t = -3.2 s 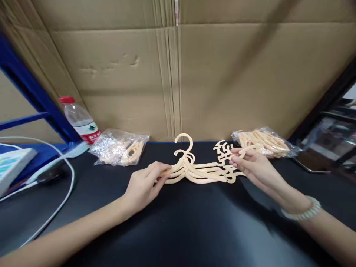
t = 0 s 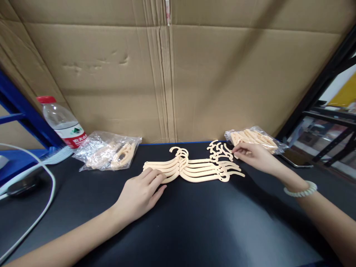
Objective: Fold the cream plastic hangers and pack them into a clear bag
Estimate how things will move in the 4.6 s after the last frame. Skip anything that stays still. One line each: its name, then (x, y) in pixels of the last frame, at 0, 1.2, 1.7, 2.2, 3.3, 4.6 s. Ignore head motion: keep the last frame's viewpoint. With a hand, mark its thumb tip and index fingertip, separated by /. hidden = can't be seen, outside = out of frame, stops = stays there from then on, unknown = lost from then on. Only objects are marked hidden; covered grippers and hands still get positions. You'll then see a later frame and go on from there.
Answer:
cream plastic folding hanger: (181, 174) (181, 174) (181, 174) (181, 174) (178, 177) (188, 174)
cream plastic folding hanger: (181, 171) (181, 171) (181, 171) (181, 171) (176, 174) (188, 163)
cream plastic folding hanger: (181, 167) (181, 167) (181, 167) (181, 167) (177, 170) (188, 159)
cream plastic folding hanger: (182, 164) (182, 164) (182, 164) (182, 164) (180, 165) (189, 155)
cream plastic folding hanger: (182, 161) (182, 161) (182, 161) (182, 161) (181, 162) (190, 151)
pile of small cream hanger end pieces: (220, 151) (219, 151) (218, 152) (219, 148) (210, 146) (210, 146)
left hand: (162, 185)/(165, 181) (167, 188)/(174, 169) (167, 190)/(174, 171) (167, 190)/(174, 172) (166, 189)/(167, 166) (171, 196)/(180, 192)
right hand: (234, 155)/(232, 155) (233, 150)/(227, 153) (206, 149)/(218, 151) (211, 147)/(212, 146) (204, 158)/(200, 149) (216, 138)/(212, 138)

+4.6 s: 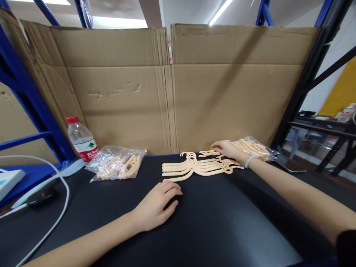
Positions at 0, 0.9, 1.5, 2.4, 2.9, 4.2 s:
cream plastic folding hanger: (194, 171) (194, 171) (194, 171) (194, 171) (205, 171) (208, 181)
small cream hanger end piece: (216, 150) (205, 146) (177, 174) (151, 173) (151, 178) (160, 180)
left hand: (175, 201)/(184, 197) (175, 203)/(184, 199) (178, 191)/(177, 178) (169, 181)/(167, 180) (170, 182)/(168, 183) (173, 194)/(166, 194)
right hand: (215, 148)/(211, 148) (206, 145)/(203, 145) (186, 178)/(182, 178) (200, 175)/(197, 172) (208, 175)/(207, 172) (212, 183)/(208, 188)

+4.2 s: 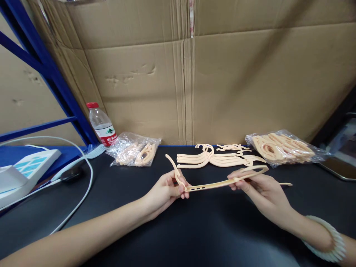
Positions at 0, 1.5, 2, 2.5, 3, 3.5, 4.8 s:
cream plastic folding hanger: (235, 179) (236, 170) (227, 176) (220, 185) (218, 185) (215, 186) (214, 188)
small cream hanger end piece: (176, 171) (166, 179) (168, 186) (165, 185) (158, 185) (157, 195) (161, 203)
left hand: (191, 188)/(183, 186) (188, 180)/(183, 187) (199, 229)/(214, 211) (202, 225)/(208, 200) (175, 198)/(183, 196) (201, 232)/(216, 212) (202, 233)/(214, 232)
right hand: (237, 181)/(232, 186) (237, 168)/(237, 167) (227, 172)/(229, 158) (223, 183)/(219, 171) (225, 189)/(222, 188) (222, 191)/(221, 190) (237, 145)/(233, 145)

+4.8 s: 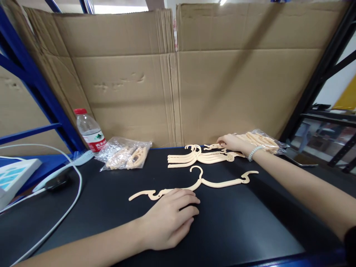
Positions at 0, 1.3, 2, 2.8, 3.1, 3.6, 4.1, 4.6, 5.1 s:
cream plastic folding hanger: (197, 159) (197, 159) (197, 159) (208, 147) (212, 150) (214, 157) (214, 157) (213, 162) (214, 159)
small cream hanger end piece: (218, 145) (187, 146) (160, 151) (154, 157) (154, 157) (159, 158) (162, 161) (159, 163) (150, 170)
left hand: (190, 219)/(200, 217) (186, 183)/(185, 170) (171, 164)/(163, 168) (168, 163)/(165, 161) (169, 164)/(166, 164) (171, 167)/(166, 170) (170, 172)/(166, 173) (173, 173)/(166, 173) (172, 170)/(162, 173)
right hand: (221, 144)/(217, 145) (192, 156)/(193, 157) (201, 159)/(202, 161) (209, 152)/(212, 152) (212, 155)/(210, 147) (215, 159)/(211, 160) (216, 160)/(211, 158) (216, 164)/(210, 162) (216, 164)/(214, 159)

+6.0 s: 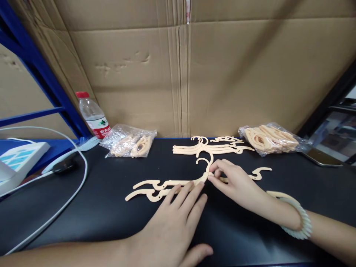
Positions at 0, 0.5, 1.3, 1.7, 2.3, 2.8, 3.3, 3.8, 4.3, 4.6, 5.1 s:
cream plastic folding hanger: (207, 174) (207, 172) (207, 165) stops
cream plastic folding hanger: (202, 150) (202, 150) (202, 150) (202, 150) (202, 150) (202, 150) (202, 150) (202, 150) (202, 150) (203, 149) (204, 142)
small cream hanger end piece: (152, 183) (156, 168) stops
small cream hanger end piece: hidden hidden hidden hidden hidden (223, 138) (220, 138) (216, 128) (183, 154) (167, 144) (150, 146)
left hand: (213, 256)/(212, 200) (205, 238)/(211, 192) (198, 215)/(205, 183) (197, 212)/(203, 176) (194, 207)/(205, 175) (192, 202)/(205, 183) (191, 202)/(204, 184) (192, 189)/(200, 172) (192, 171)/(189, 172) (179, 158)/(177, 157) (174, 152)/(169, 150)
right hand: (211, 175)/(210, 176) (222, 185)/(218, 173) (224, 173)/(221, 172) (226, 174)/(222, 172) (227, 160)/(226, 162) (242, 136)/(236, 138) (221, 138)/(221, 140) (214, 126)/(214, 129) (192, 139)/(191, 142) (214, 148)/(212, 150) (209, 144)/(211, 146)

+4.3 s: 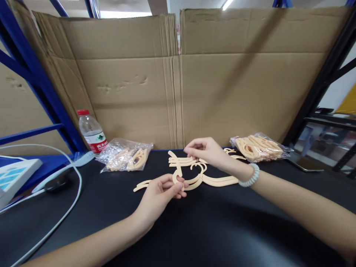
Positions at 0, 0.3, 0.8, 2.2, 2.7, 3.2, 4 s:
cream plastic folding hanger: (196, 162) (199, 160) (199, 153) (223, 167) (221, 172) (217, 177) (207, 180)
small cream hanger end piece: (177, 167) (164, 157) (148, 160) (160, 169) (159, 169) (152, 171) (148, 209)
left hand: (186, 183)/(185, 184) (174, 170)/(173, 170) (169, 165)/(166, 163) (170, 179)/(167, 181) (171, 182)/(166, 184) (174, 182)/(164, 184) unknown
right hand: (186, 152)/(186, 154) (209, 159)/(207, 161) (203, 155)/(206, 157) (226, 170)/(217, 167) (225, 173)/(212, 168) (222, 181)/(212, 177) (212, 181)/(208, 181)

